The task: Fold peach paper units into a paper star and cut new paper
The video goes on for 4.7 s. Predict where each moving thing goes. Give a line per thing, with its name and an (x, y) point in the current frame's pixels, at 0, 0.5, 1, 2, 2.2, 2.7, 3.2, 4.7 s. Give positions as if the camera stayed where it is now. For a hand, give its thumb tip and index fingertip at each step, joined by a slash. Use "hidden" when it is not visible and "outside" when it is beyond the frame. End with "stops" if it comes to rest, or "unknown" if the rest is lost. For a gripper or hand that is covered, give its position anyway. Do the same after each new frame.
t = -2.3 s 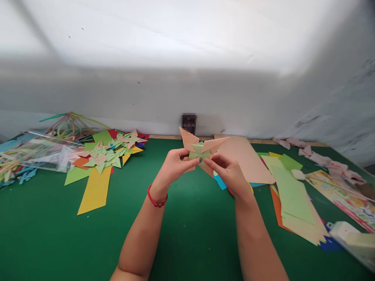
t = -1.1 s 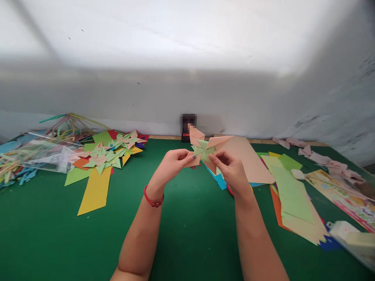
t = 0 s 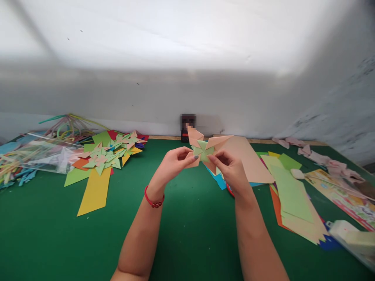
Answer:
peach and green paper star: (203, 151) (200, 152) (210, 143) (195, 151) (198, 153) (198, 151) stops
left hand: (199, 155)/(198, 159) (198, 154)/(196, 157) (191, 154)/(190, 148) (193, 149)/(194, 150) (197, 151)/(198, 150) (195, 148)/(197, 151) (195, 148)/(196, 152) (200, 151)/(201, 150)
right hand: (210, 157)/(214, 162) (206, 158)/(210, 158) (218, 151)/(217, 151) (205, 162)/(203, 154) (204, 162)/(204, 162) (206, 158)/(207, 161) (207, 157)/(208, 159) (206, 155)/(205, 156)

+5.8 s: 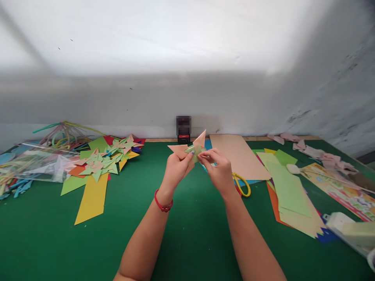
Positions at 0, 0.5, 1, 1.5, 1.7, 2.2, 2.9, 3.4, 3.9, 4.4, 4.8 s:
peach and green paper star: (195, 151) (195, 150) (194, 150) (194, 150) (194, 150) (196, 149) (193, 153) (195, 152) (196, 149) (201, 145) (196, 144)
left hand: (195, 152)/(195, 155) (196, 154)/(196, 158) (195, 150)/(195, 152) (194, 151)/(194, 153) (194, 150)/(193, 151) (196, 154)/(196, 152) (190, 150)/(192, 149) (193, 152)/(193, 154) (188, 149)/(184, 140) (198, 151)/(199, 148) (192, 148)/(194, 147)
right hand: (201, 156)/(199, 158) (201, 156)/(199, 158) (202, 156)/(200, 158) (199, 157)/(199, 158) (199, 157)/(201, 159) (199, 157)/(203, 161) (201, 156)/(203, 159) (200, 158)/(202, 162) (201, 155)/(203, 158) (207, 150)/(207, 154) (200, 155)/(201, 154)

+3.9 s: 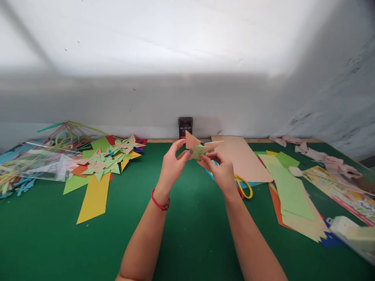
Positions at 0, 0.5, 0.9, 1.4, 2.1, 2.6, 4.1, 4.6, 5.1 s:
peach and green paper star: (199, 150) (204, 146) (199, 145) (201, 145) (201, 147) (201, 147) (203, 146) (203, 146) (208, 145)
left hand: (191, 150)/(187, 141) (200, 152)/(202, 149) (195, 149)/(197, 148) (200, 153)/(199, 147) (198, 151)/(198, 148) (198, 152)/(199, 150) (200, 154)/(197, 148) (198, 154)/(195, 149) (205, 155)/(205, 156)
right hand: (204, 156)/(206, 159) (210, 152)/(210, 155) (203, 156)/(203, 155) (203, 155)/(204, 155) (203, 157)/(202, 157) (203, 156)/(205, 158) (204, 154)/(203, 160) (203, 154)/(200, 153) (209, 152)/(207, 150)

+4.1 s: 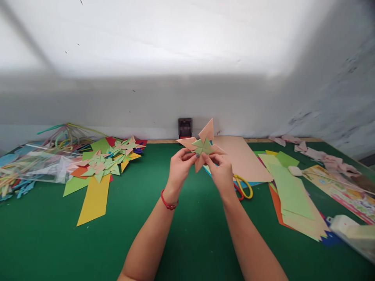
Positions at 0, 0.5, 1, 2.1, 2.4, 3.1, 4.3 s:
peach and green paper star: (203, 147) (202, 146) (208, 145) (210, 146) (211, 146) (208, 146) (212, 145)
left hand: (200, 155)/(197, 149) (198, 154)/(195, 149) (205, 156)/(204, 156) (209, 157)/(208, 164) (208, 157)/(209, 165) (205, 156)/(202, 169) (214, 162)/(215, 168)
right hand: (204, 154)/(203, 161) (203, 154)/(200, 153) (208, 153)/(206, 150) (208, 153)/(206, 153) (208, 152)/(206, 153) (206, 153)/(204, 152) (209, 152)/(208, 155)

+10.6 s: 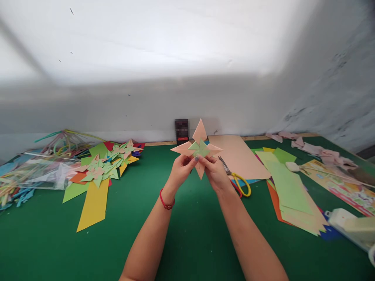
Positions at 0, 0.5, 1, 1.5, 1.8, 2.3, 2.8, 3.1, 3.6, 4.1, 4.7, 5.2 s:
peach and green paper star: (199, 149) (200, 149) (202, 148) (197, 145) (195, 145) (197, 146) (200, 147) (202, 148) (208, 145) stops
left hand: (198, 157)/(196, 161) (200, 159)/(197, 162) (200, 163)/(199, 165) (197, 159)/(195, 163) (196, 158)/(193, 162) (196, 159)/(194, 163) (198, 161)/(195, 165) (201, 161)/(199, 166) (205, 163)/(202, 170) (205, 166)/(204, 172) (204, 166)/(201, 179) (204, 167)/(198, 179)
right hand: (199, 156)/(196, 154) (199, 156)/(197, 154) (200, 156)/(199, 155) (202, 153)/(197, 154) (200, 155)/(200, 160) (199, 155)/(201, 161) (197, 156)/(193, 157) (199, 156)/(195, 156) (203, 153)/(201, 155) stops

